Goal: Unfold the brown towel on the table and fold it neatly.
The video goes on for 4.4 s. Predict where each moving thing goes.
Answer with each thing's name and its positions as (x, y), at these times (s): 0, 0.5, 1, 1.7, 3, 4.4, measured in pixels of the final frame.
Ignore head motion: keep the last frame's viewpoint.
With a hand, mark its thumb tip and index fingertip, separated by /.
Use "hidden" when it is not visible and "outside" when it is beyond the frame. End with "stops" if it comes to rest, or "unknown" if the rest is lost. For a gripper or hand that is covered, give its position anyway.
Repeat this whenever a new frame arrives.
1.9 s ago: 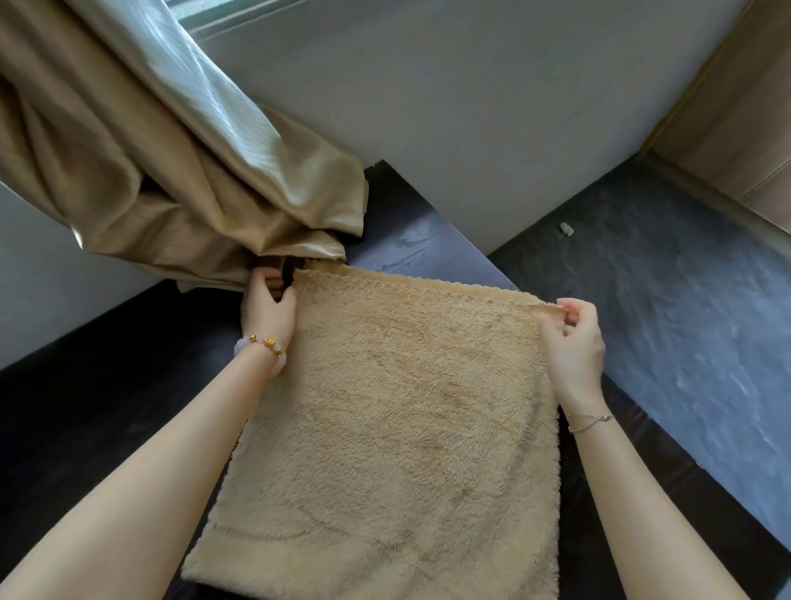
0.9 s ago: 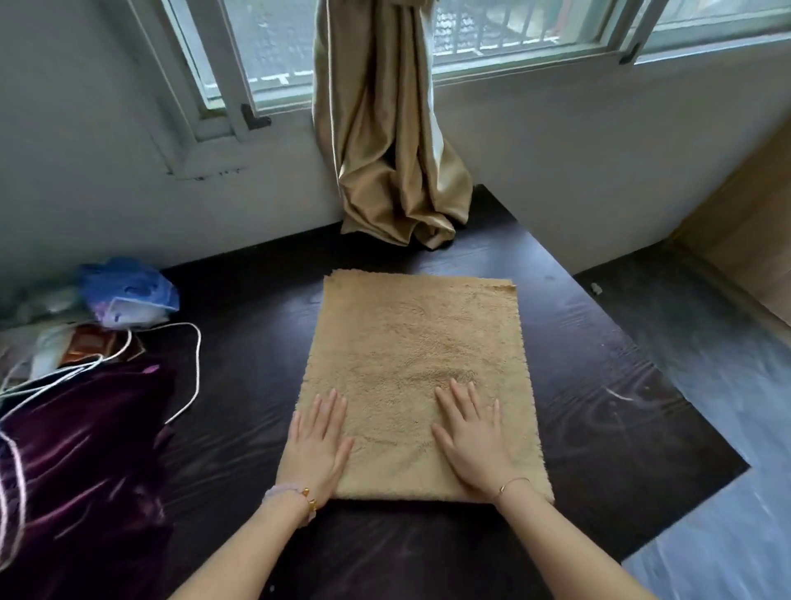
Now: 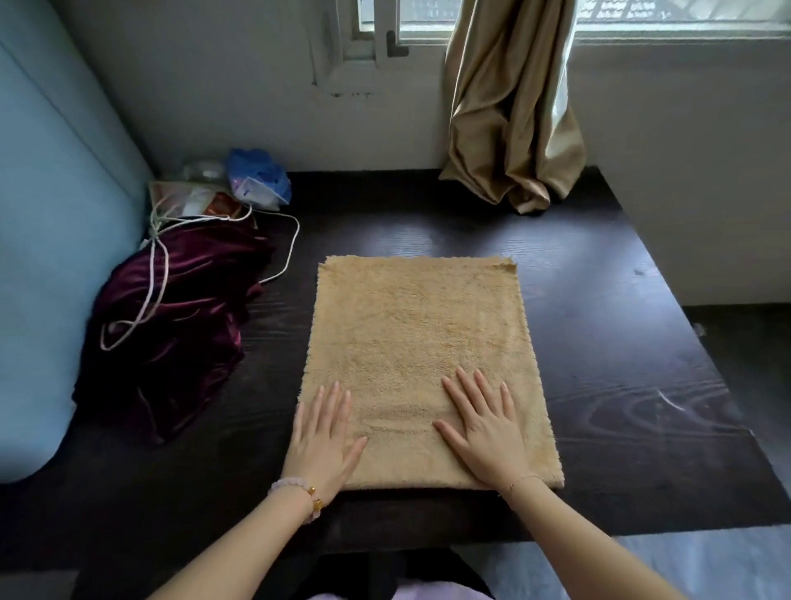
brown towel: (423, 362) (431, 389) (432, 389) (428, 384) (433, 391) (420, 359)
left hand: (358, 427)/(337, 395) (367, 469)/(346, 423) (360, 471)/(346, 438) (331, 292)/(338, 277) (355, 307)/(368, 272) (316, 276)/(321, 280)
right hand: (438, 415)/(447, 376) (453, 444)/(456, 401) (453, 446)/(459, 405) (493, 283)/(485, 275) (530, 299)/(529, 305) (501, 263)/(493, 269)

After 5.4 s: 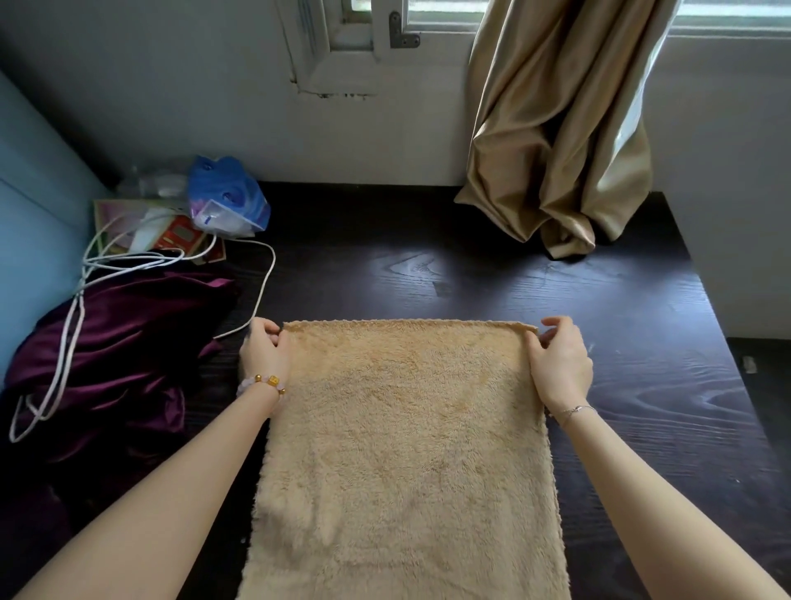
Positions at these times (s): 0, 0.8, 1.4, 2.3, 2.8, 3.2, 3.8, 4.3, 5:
brown towel: (405, 458) (401, 482) (397, 491) (400, 536) (395, 558) (394, 568) (394, 555) (394, 548) (395, 557)
left hand: (282, 331)/(280, 331) (251, 548)/(254, 527) outside outside outside outside outside outside outside
right hand: (531, 328)/(542, 324) (567, 584)/(561, 579) outside outside outside outside outside outside outside

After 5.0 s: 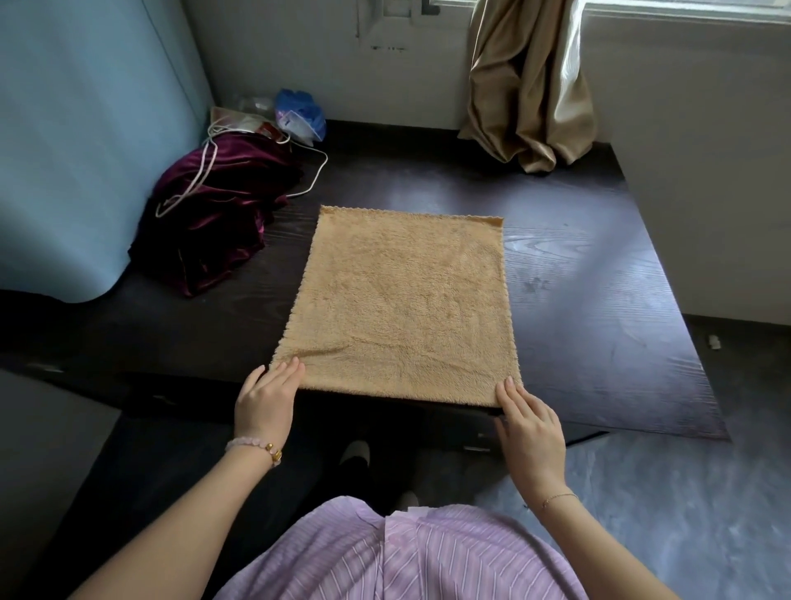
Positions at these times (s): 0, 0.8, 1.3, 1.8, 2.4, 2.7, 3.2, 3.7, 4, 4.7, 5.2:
brown towel: (403, 299) (400, 285) (397, 259) (402, 254) (407, 260) (408, 264) (409, 260) (405, 254) (403, 247) (406, 255) (397, 271)
left hand: (280, 406)/(299, 373) (282, 348)/(285, 348) (302, 240)/(305, 245) (321, 202)/(323, 213) (329, 207)/(329, 218) (330, 207)/(330, 219) (329, 208)/(328, 219) (319, 204)/(315, 200) (377, 270)/(385, 256) (336, 292)/(353, 274) (287, 307)/(328, 275)
right hand: (497, 424)/(502, 391) (513, 372)/(510, 368) (514, 275)/(508, 270) (509, 231)/(506, 235) (494, 225)/(493, 233) (494, 230)/(493, 240) (492, 224)/(495, 232) (500, 217)/(513, 219) (431, 256)/(426, 251) (460, 307)/(466, 288) (463, 337)/(457, 309)

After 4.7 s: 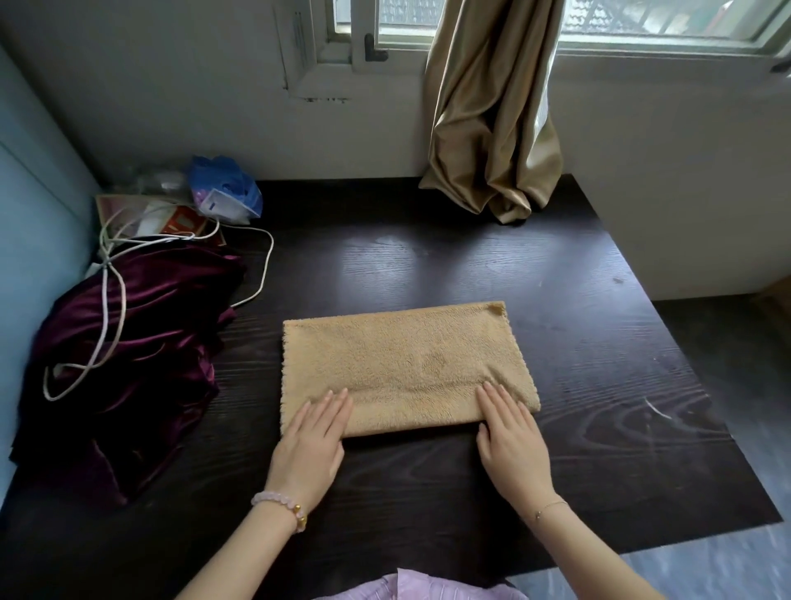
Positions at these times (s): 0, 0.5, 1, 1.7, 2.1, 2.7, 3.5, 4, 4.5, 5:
brown towel: (405, 367) (399, 390) (399, 396) (399, 402) (398, 402) (416, 398) (440, 396) (454, 387) (456, 386) (459, 381)
left hand: (332, 441)/(345, 404) (268, 469)/(314, 415) (277, 489)/(320, 426) (387, 431)/(363, 393) (352, 434)/(310, 404) (360, 471)/(339, 438) (354, 444)/(363, 421) (391, 495)/(408, 473) (408, 527)/(431, 482) (416, 504)/(426, 480)
right hand: (485, 426)/(481, 393) (494, 460)/(481, 428) (512, 460)/(494, 425) (423, 428)/(456, 394) (463, 439)/(519, 404) (492, 406)/(531, 373) (467, 417)/(466, 394) (498, 400)/(485, 373) (488, 518)/(476, 475) (498, 512)/(474, 473)

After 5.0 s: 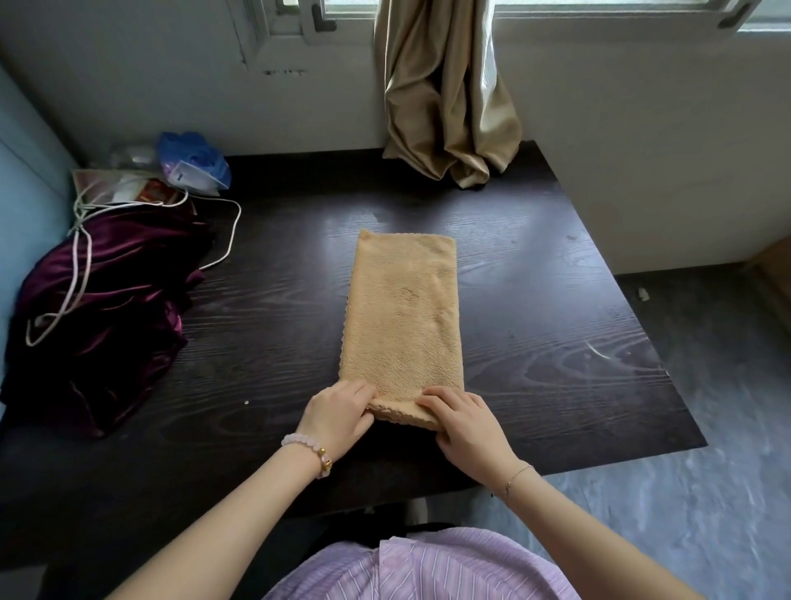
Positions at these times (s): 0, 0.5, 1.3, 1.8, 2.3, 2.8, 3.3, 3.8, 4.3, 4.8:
brown towel: (404, 325) (410, 337) (423, 322) (421, 311) (421, 310) (422, 304) (419, 306) (418, 309) (420, 309) (412, 352)
left hand: (364, 434)/(372, 412) (349, 454)/(381, 408) (380, 311)/(394, 307) (383, 258)/(384, 280) (380, 257)/(377, 269) (367, 257)/(366, 259) (405, 323)/(405, 307) (400, 333)/(398, 318) (364, 381)/(390, 330) (345, 428)/(382, 383)
right hand: (439, 440)/(418, 406) (456, 426)/(430, 412) (467, 316)/(466, 326) (460, 261)/(460, 284) (453, 261)/(459, 276) (473, 266)/(485, 263) (429, 325)/(430, 306) (427, 333)/(432, 310) (460, 376)/(447, 331) (451, 424)/(437, 376)

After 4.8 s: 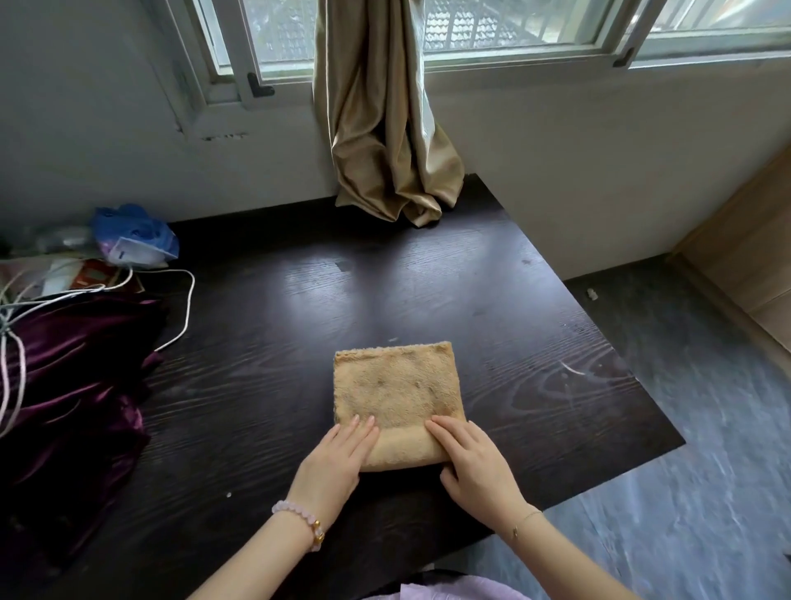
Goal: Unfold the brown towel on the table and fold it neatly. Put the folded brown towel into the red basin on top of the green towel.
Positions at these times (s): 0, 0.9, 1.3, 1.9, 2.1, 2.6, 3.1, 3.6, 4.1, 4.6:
brown towel: (398, 403) (402, 439) (398, 429) (394, 416) (393, 416) (397, 418) (419, 406) (516, 415) (686, 464) outside
left hand: (341, 500)/(372, 442) (342, 488)/(366, 446) (341, 436)/(357, 427) (335, 405)/(333, 428) (339, 402)/(327, 405) (341, 401)/(327, 414) (363, 381)/(367, 392) (468, 348)/(469, 372) (632, 381)/(618, 394) outside
right hand: (450, 473)/(427, 425) (466, 479)/(448, 454) (455, 420)/(454, 427) (439, 381)/(440, 388) (438, 377)/(447, 377) (447, 382)/(462, 394) (476, 377)/(486, 378) (594, 419)/(601, 413) outside outside

